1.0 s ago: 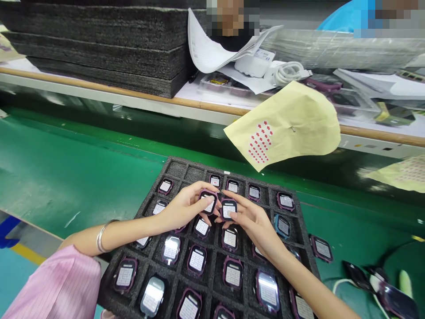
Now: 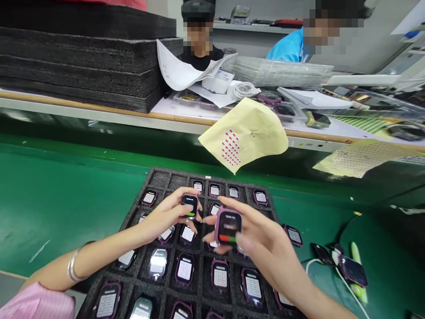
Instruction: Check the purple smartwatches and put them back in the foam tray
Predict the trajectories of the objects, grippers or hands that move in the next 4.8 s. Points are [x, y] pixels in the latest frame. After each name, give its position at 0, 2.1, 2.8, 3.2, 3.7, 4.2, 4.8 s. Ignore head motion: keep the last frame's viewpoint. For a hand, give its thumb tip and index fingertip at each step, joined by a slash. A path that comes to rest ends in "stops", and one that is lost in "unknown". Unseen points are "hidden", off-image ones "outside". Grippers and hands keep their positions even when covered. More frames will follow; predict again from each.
purple smartwatch: [189, 206] [171, 182] [203, 206] [199, 202] [198, 203] [196, 199] [178, 198]
purple smartwatch: [228, 228] [235, 201] [236, 209] [231, 207] [232, 211] [227, 210] [201, 194]
left hand: [195, 205]/[201, 193] [179, 196]/[177, 163] [210, 211]/[217, 190] [210, 216]/[212, 185] [209, 214]/[211, 189] [206, 217]/[208, 183] [191, 214]/[188, 177]
right hand: [234, 235]/[223, 198] [233, 206]/[231, 182] [235, 204]/[229, 191] [230, 214]/[228, 187] [235, 207]/[228, 192] [226, 219]/[223, 190] [199, 203]/[196, 178]

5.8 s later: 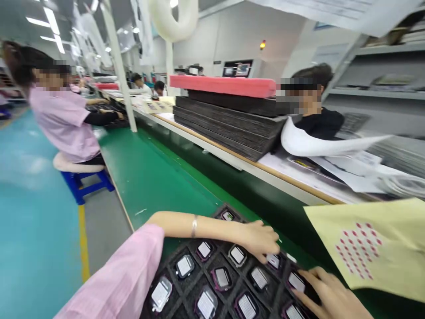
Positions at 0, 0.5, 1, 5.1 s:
purple smartwatch: [273, 260] [280, 254] [291, 245] hidden
purple smartwatch: hidden hidden [315, 295] outside

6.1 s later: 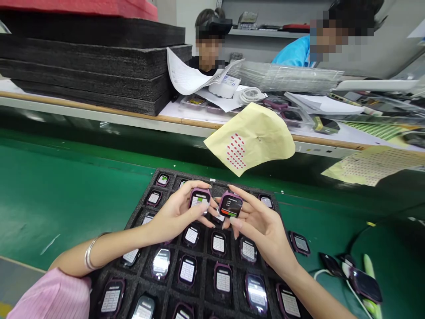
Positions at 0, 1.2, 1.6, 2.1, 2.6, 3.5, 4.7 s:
purple smartwatch: [200, 200] [198, 202] [200, 200] [202, 188] hidden hidden hidden
purple smartwatch: [230, 206] [230, 206] [229, 203] [218, 193] stops
purple smartwatch: hidden hidden hidden hidden [239, 200] [237, 194] [208, 202]
purple smartwatch: [266, 202] [266, 202] [266, 202] [266, 202] [270, 206] [333, 237] [255, 215]
left hand: [208, 204]/[211, 189] [211, 214]/[210, 191] [213, 211]/[212, 189] [206, 197]/[208, 181] [227, 201]/[228, 192] [241, 204]/[239, 187] [209, 209]/[217, 190]
right hand: [231, 215]/[230, 185] [230, 216]/[230, 185] [225, 213]/[226, 182] [219, 201]/[217, 185] [271, 210]/[262, 197] [263, 222]/[263, 196] [248, 205]/[237, 190]

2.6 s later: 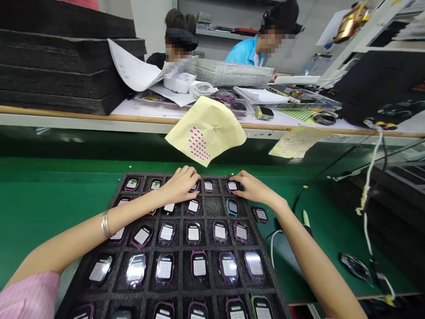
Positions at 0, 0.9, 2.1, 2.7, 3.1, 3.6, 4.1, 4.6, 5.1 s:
purple smartwatch: [209, 186] [202, 181] [171, 193] [169, 193] [170, 196] [171, 198] [172, 199] [172, 203] [169, 203]
purple smartwatch: [232, 186] [238, 194] [200, 194] [197, 193] [200, 196] [203, 194] [259, 212] [265, 215] [265, 215]
left hand: [198, 190]/[199, 181] [206, 189]/[204, 175] [174, 200]/[180, 181] [173, 198]/[179, 180] [173, 200]/[182, 182] [175, 203]/[182, 184] [175, 210]/[183, 184] [175, 213]/[184, 187] [177, 203]/[184, 188]
right hand: [236, 190]/[228, 180] [222, 200]/[219, 178] [207, 188]/[198, 177] [201, 203]/[198, 173] [203, 205]/[199, 176] [204, 205]/[203, 173] [259, 215]/[256, 203] [250, 213]/[243, 201] [229, 206]/[231, 196]

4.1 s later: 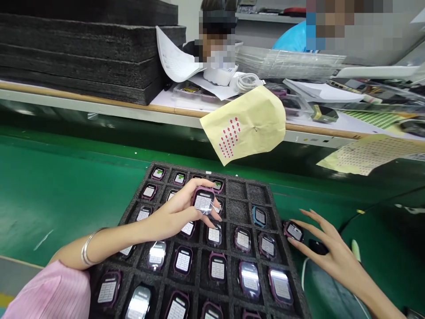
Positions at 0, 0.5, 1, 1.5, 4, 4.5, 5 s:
purple smartwatch: [203, 201] [203, 204] [202, 205] [193, 197] hidden hidden hidden
purple smartwatch: [294, 231] [303, 237] stops
blue smartwatch: [260, 216] [260, 216] [259, 213] [239, 195] hidden hidden [243, 193]
left hand: [205, 212]/[216, 187] [204, 215]/[217, 190] [209, 207]/[217, 191] [202, 195]/[209, 183] unknown
right hand: [294, 235]/[291, 220] [284, 231]/[275, 215] [256, 217]/[260, 206] [230, 209]/[239, 181] unknown

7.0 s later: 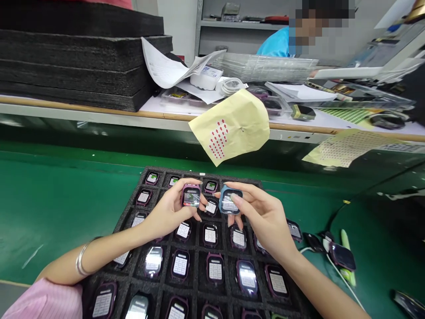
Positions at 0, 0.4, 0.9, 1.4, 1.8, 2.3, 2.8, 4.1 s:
purple smartwatch: [191, 196] [188, 195] [190, 194] [221, 199] [229, 188] stops
purple smartwatch: [294, 230] [294, 230] [294, 230] [294, 230] [294, 230] [296, 228] [223, 221] [221, 220]
blue smartwatch: [230, 200] [224, 198] [227, 196] [256, 189] [253, 194] stops
left hand: [203, 204]/[202, 185] [199, 195]/[200, 184] [203, 202]/[201, 182] [230, 212]/[230, 191] [237, 196]/[235, 184] [251, 212]/[251, 201] [220, 205]/[234, 208] [216, 209]/[228, 206]
right hand: [233, 194]/[225, 183] [225, 208]/[221, 179] [225, 209]/[224, 176] [253, 194]/[254, 183] [278, 216]/[270, 201] [287, 237]/[287, 218] [223, 228]/[225, 211] [223, 229]/[228, 235]

